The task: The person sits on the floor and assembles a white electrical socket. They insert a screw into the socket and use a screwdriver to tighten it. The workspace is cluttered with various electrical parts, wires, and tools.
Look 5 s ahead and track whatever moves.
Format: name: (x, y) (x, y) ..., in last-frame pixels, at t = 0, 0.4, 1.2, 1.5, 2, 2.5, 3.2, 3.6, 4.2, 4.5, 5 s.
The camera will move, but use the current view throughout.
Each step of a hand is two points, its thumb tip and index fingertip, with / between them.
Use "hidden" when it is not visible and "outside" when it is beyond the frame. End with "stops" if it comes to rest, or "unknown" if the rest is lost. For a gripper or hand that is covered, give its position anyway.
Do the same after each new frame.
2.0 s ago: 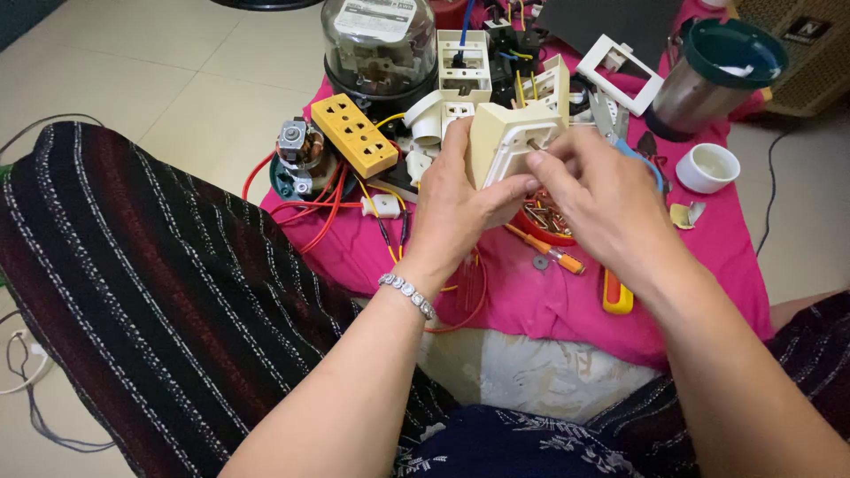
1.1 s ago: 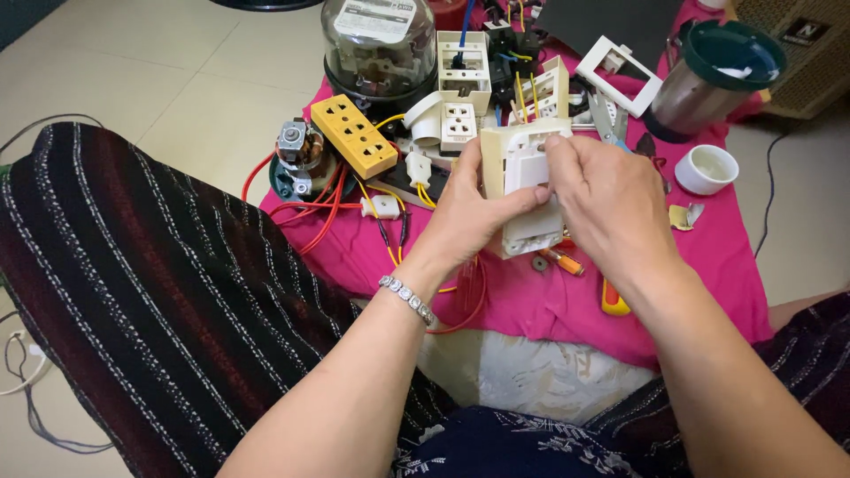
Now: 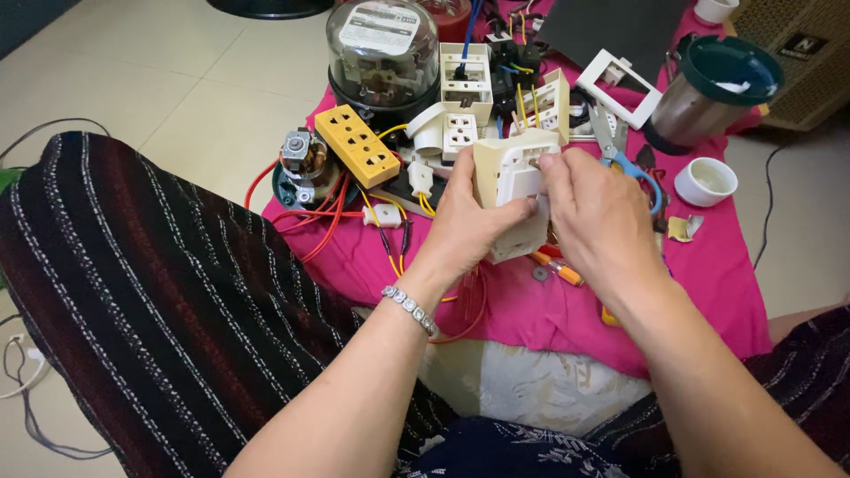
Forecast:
white socket box with faceplate: (515, 186) (514, 187) (513, 189) (513, 191) (516, 189) (514, 188) (512, 183) (511, 186) (508, 192) (498, 202) (486, 213)
small metal screw: hidden hidden hidden hidden hidden hidden (510, 142) (509, 146) (505, 155) (495, 165) (478, 177)
left hand: (540, 208)/(499, 152) (539, 206)/(499, 151) (541, 208)/(497, 152) (540, 209)/(498, 154) (543, 210)/(501, 154) (541, 209)/(499, 152) (527, 177)/(463, 114) (521, 183)/(458, 120) (508, 189)/(466, 128) (497, 181)/(465, 139) (478, 191)/(451, 156)
right hand: (551, 160)/(554, 193) (535, 164)/(550, 184) (540, 166)/(551, 183) (535, 173)/(555, 176) (546, 167)/(554, 185) (540, 161)/(548, 200) (530, 188)/(542, 126) (530, 193)/(544, 127) (526, 204)/(539, 135) (521, 215)/(530, 150) (502, 222)/(509, 158)

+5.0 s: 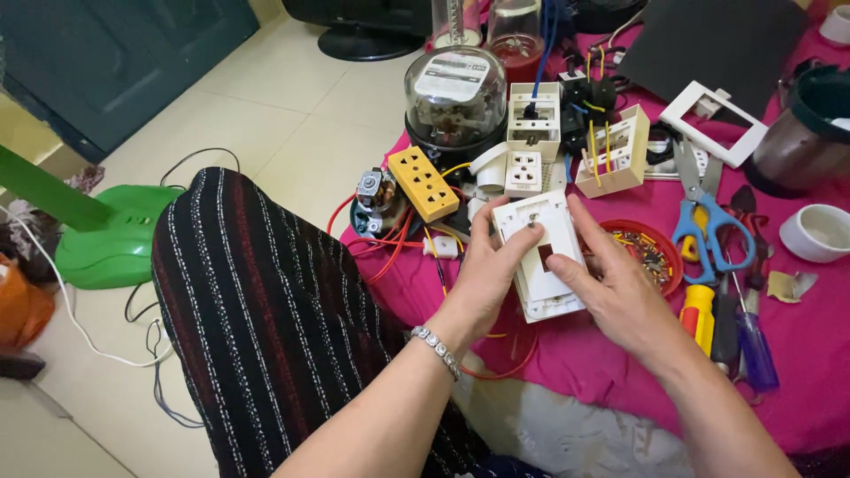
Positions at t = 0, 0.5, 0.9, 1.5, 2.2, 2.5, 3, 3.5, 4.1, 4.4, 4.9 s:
white socket box with faceplate: (542, 255) (548, 258) (552, 252) (561, 256) (582, 248) (580, 248) (581, 247) (582, 242) (590, 234) (597, 226) (596, 232)
small metal screw: (534, 219) (552, 229) (565, 229) hidden hidden hidden (602, 251) (609, 244) (616, 235) (620, 231) (623, 237)
left hand: (532, 234)/(510, 197) (568, 241)/(522, 194) (581, 249)/(527, 204) (581, 253)/(540, 218) (604, 259)/(573, 217) (603, 258)/(572, 219) (608, 258)/(573, 213) (602, 271)/(574, 215) (601, 267)/(575, 208) (614, 259)/(585, 200) (623, 264)/(585, 205)
right hand: (557, 265)/(568, 201) (547, 246)/(562, 237) (579, 232)/(580, 242) (584, 240)/(591, 260) (613, 244)/(617, 264) (609, 249)/(607, 272) (614, 273)/(612, 254) (621, 246)/(618, 280) (626, 236)/(622, 282) (644, 224)/(632, 270) (636, 253)/(637, 242)

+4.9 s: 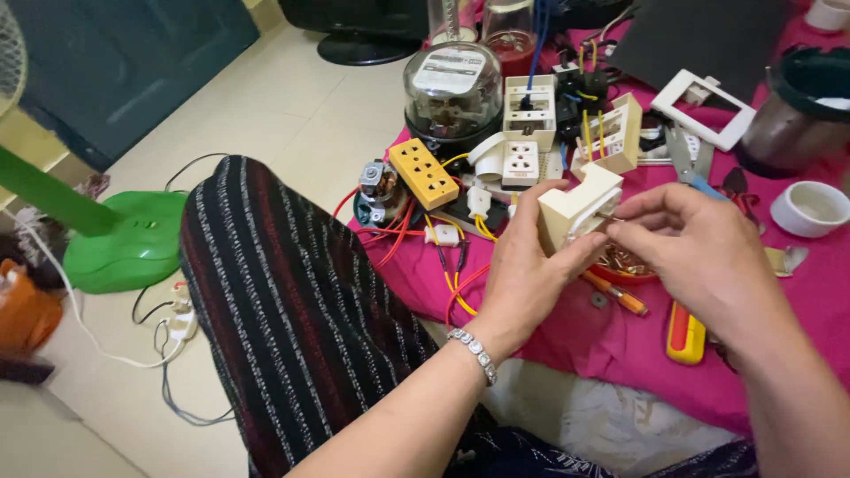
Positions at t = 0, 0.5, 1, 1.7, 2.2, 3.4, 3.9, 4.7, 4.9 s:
white socket box with faceplate: (579, 212) (609, 204) (590, 218) (608, 225) (586, 223) (605, 240) (614, 233) stops
small metal screw: (607, 218) (613, 225) (618, 233) (630, 240) hidden (620, 234) stops
left hand: (603, 242)/(566, 186) (632, 240)/(604, 176) (624, 259)/(595, 187) (623, 268)/(603, 196) (609, 265)/(581, 191) (615, 264)/(624, 204) stops
right hand: (619, 233)/(621, 223) (634, 235)/(640, 226) (624, 253)/(625, 237) (633, 256)/(635, 251) (608, 256)/(619, 231) (638, 241)/(639, 264) (650, 239)/(639, 265) (636, 250)/(642, 256) (648, 243)/(639, 259)

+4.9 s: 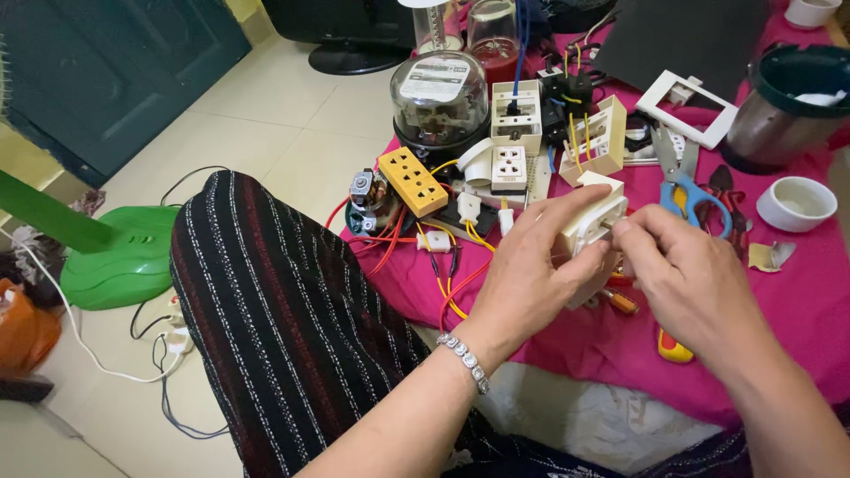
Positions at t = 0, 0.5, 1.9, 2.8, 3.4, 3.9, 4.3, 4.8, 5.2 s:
white socket box with faceplate: (592, 226) (590, 225) (586, 216) (586, 218) (588, 219) (598, 221) (595, 227) (587, 228) (582, 242)
small metal screw: (606, 226) (603, 226) hidden (601, 224) (602, 224) (608, 226) (606, 224) (604, 222) (580, 201)
left hand: (599, 254)/(604, 192) (596, 253)/(601, 194) (594, 250)/(600, 188) (595, 250)/(598, 189) (598, 250)/(599, 190) (607, 255)/(611, 194) (605, 254)/(605, 194) (600, 250)/(582, 175) (565, 223)/(543, 179)
right hand: (628, 231)/(621, 248) (625, 235)/(622, 244) (615, 231)/(619, 241) (620, 234)/(615, 251) (622, 237)/(619, 246) (629, 233)/(620, 247) (624, 233)/(618, 245) (621, 233)/(617, 235) (638, 216)/(643, 209)

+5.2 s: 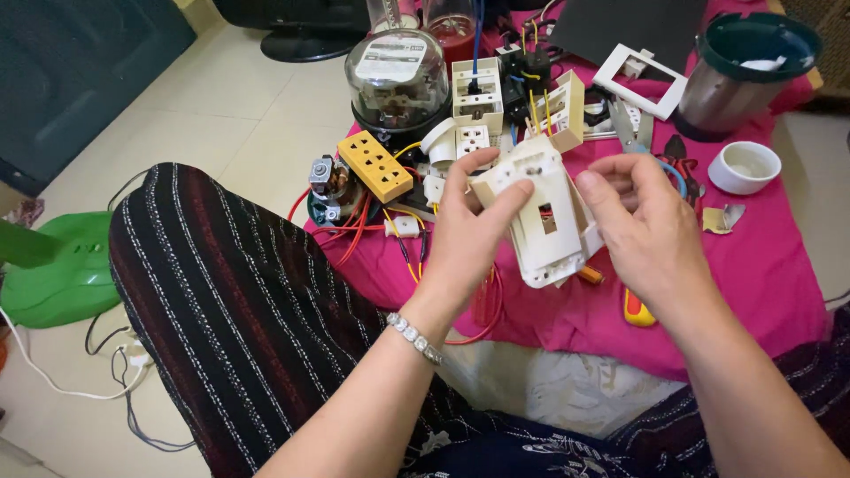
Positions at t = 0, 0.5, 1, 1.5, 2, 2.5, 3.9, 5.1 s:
white socket box with faceplate: (538, 212) (513, 201) (502, 203) (501, 203) (501, 203) (500, 201) (480, 190) (517, 185)
small metal screw: (534, 171) (490, 166) (480, 175) (480, 176) (480, 177) (479, 175) (447, 165) (534, 196)
red-handled screwdriver: (486, 292) (479, 281) (475, 279) (475, 275) (476, 276) (476, 274) (479, 274) hidden
left hand: (521, 194)/(498, 152) (485, 190)/(470, 154) (477, 197)/(467, 157) (486, 205)/(465, 157) (486, 207)/(466, 157) (483, 206)/(439, 157) (461, 190)/(448, 173) (518, 231)/(496, 162)
right hand: (589, 183)/(594, 176) (514, 260)/(546, 166) (502, 265)/(532, 171) (503, 265)/(531, 169) (503, 267)/(527, 172) (501, 263)/(530, 167) (520, 236)/(554, 173) (552, 202)/(534, 240)

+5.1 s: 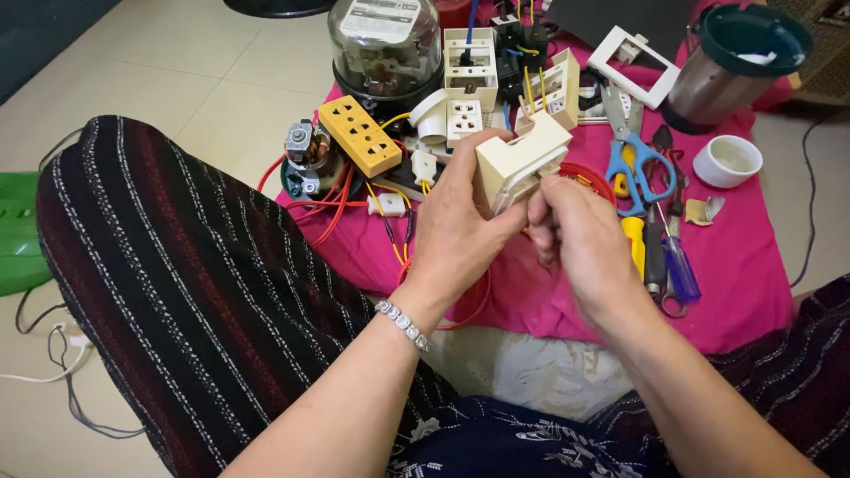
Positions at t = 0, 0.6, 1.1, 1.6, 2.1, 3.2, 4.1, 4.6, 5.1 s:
white socket box with faceplate: (522, 162) (523, 165) (519, 163) (523, 166) (522, 169) (479, 160) (517, 155) (535, 285) (534, 257)
small metal screw: (538, 175) (538, 177) (535, 176) hidden hidden (447, 132) (529, 214) (576, 261) (565, 221)
red-handled screwdriver: hidden hidden hidden hidden hidden (473, 253) (473, 244) (479, 190) (479, 183)
left hand: (520, 211)/(502, 136) (522, 212)/(504, 140) (523, 206)/(497, 137) (523, 211)/(504, 141) (519, 211)/(503, 143) (482, 152)/(439, 138) (461, 130)/(421, 125) (534, 278)/(546, 248) (530, 256)/(533, 218)
right hand: (556, 182)/(535, 221) (552, 184)/(542, 219) (550, 188)/(541, 206) (550, 187)/(546, 212) (550, 187)/(546, 206) (534, 177)/(562, 171) (561, 172)/(559, 154) (591, 271)/(560, 237) (584, 223)/(566, 173)

